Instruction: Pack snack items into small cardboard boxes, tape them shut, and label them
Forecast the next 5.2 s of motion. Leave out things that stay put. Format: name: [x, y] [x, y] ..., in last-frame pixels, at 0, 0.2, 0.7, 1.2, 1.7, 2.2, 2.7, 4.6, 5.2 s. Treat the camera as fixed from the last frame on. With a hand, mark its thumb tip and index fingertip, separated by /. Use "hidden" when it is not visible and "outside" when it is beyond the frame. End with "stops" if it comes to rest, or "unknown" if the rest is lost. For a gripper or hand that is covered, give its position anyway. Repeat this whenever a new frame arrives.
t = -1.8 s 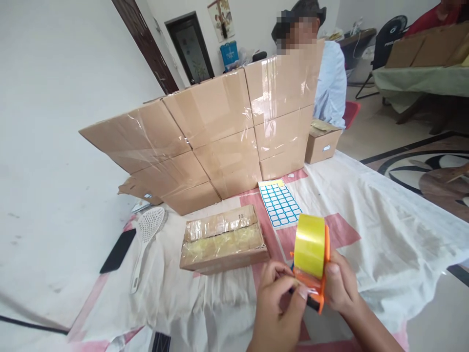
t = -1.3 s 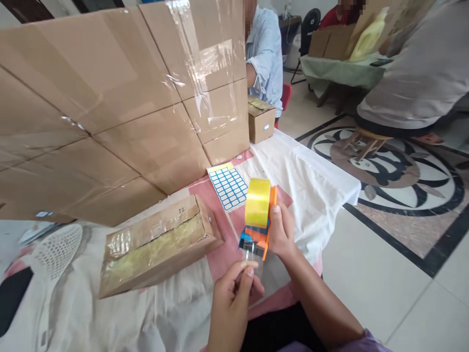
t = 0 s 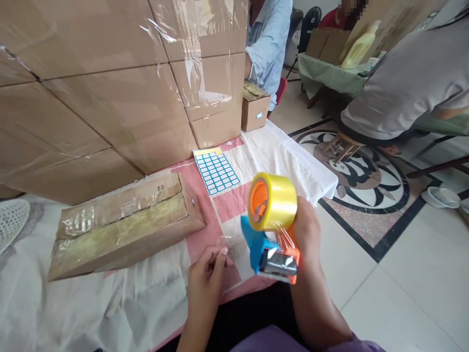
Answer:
tape dispenser with yellow roll: [261, 194] [264, 193] [252, 187] stops
small cardboard box: [125, 227] [125, 227] [125, 227] [125, 227] [125, 227] [137, 232] [138, 233] [131, 238] hidden
sheet of blue-bordered labels: [216, 170] [216, 170] [216, 170] [216, 170] [216, 170] [216, 170] [216, 170] [199, 167] hidden
strip of clear tape: [230, 243] [229, 252] [207, 285] [151, 311] [92, 235] [114, 218] [110, 217] hidden hidden
left hand: [228, 248]/[230, 261] [225, 257]/[228, 267] [184, 306]/[196, 295] [148, 300]/[158, 285] [99, 289]/[82, 258] [132, 253]/[121, 232] [119, 251]/[110, 232] [112, 251]/[115, 236] [144, 312]/[113, 263]

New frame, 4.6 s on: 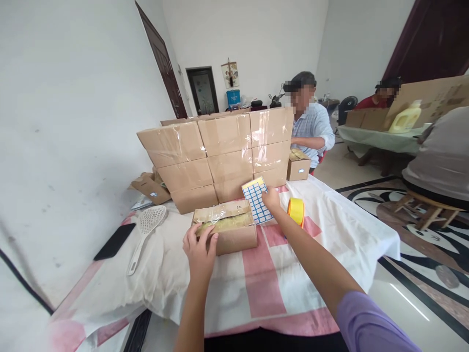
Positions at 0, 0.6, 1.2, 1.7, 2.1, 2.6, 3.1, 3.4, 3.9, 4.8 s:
sheet of blue-bordered labels: [258, 200] [274, 261] [253, 268] [249, 237] [254, 236] [254, 236] [255, 232] [251, 230] [251, 232] [255, 255]
left hand: [213, 234]/[213, 228] [255, 231]/[248, 211] [223, 230]/[224, 223] [252, 244]/[250, 233] [254, 247]/[261, 237] [255, 246]/[260, 244] [258, 247]/[262, 246] [256, 248]/[261, 245] [253, 249]/[259, 249] [228, 242]/[232, 241]
right hand: [262, 191]/[263, 192] [279, 229]/[280, 238] [259, 240]/[257, 227] [258, 245]/[255, 243] [259, 241]/[260, 246] [263, 241]/[263, 251] [265, 241]/[266, 251] [265, 244]/[262, 250] [263, 247]/[263, 256] [266, 232]/[270, 230]

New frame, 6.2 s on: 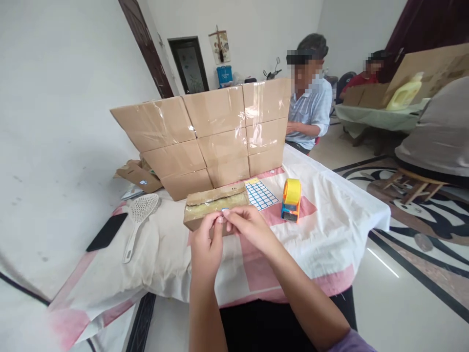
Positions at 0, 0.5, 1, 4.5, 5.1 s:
small label sticker: [222, 214] [234, 227] [250, 215] [252, 201] [250, 203]
left hand: [218, 219]/[222, 216] [228, 225]/[221, 218] [247, 215]/[240, 213] unknown
right hand: [225, 214]/[228, 229] [239, 234]/[247, 238] [255, 219]/[253, 221] [254, 202]/[253, 202] [251, 202]/[252, 203]

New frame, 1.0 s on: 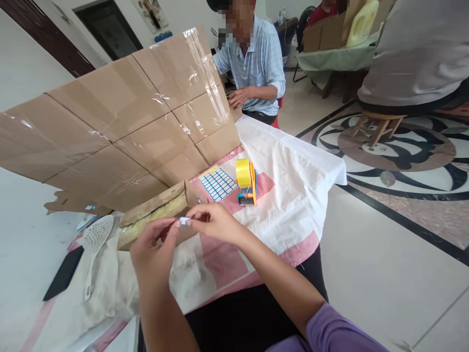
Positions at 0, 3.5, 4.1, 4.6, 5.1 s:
small cardboard box: [158, 216] hidden [168, 219] [166, 218] [162, 220]
small label sticker: [184, 221] [205, 196] stops
right hand: [186, 226]/[187, 227] [207, 197]/[205, 197] [204, 198]/[203, 199] [200, 200]/[203, 199] [199, 203]/[203, 199]

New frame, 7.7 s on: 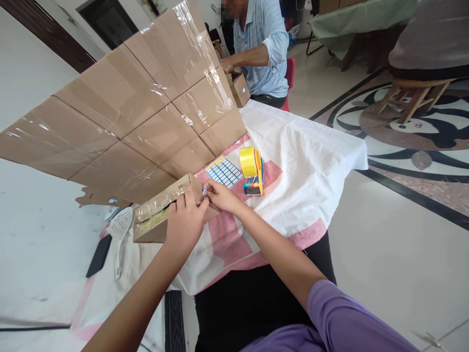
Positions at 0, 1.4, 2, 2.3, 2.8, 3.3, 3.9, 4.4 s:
small cardboard box: [169, 209] [163, 215] [156, 222] stops
small label sticker: [205, 192] [196, 210] stops
left hand: [201, 210]/[204, 201] [182, 230]/[189, 225] [183, 226]/[195, 214] [185, 224]/[194, 213] [180, 229]/[195, 211] [174, 231]/[183, 217] stops
right hand: [205, 193]/[203, 191] [198, 211]/[196, 199] [201, 205]/[200, 207] [203, 203]/[201, 205] [200, 208]/[200, 210] [197, 208]/[197, 209] [193, 210]/[196, 209] [198, 211]/[195, 196]

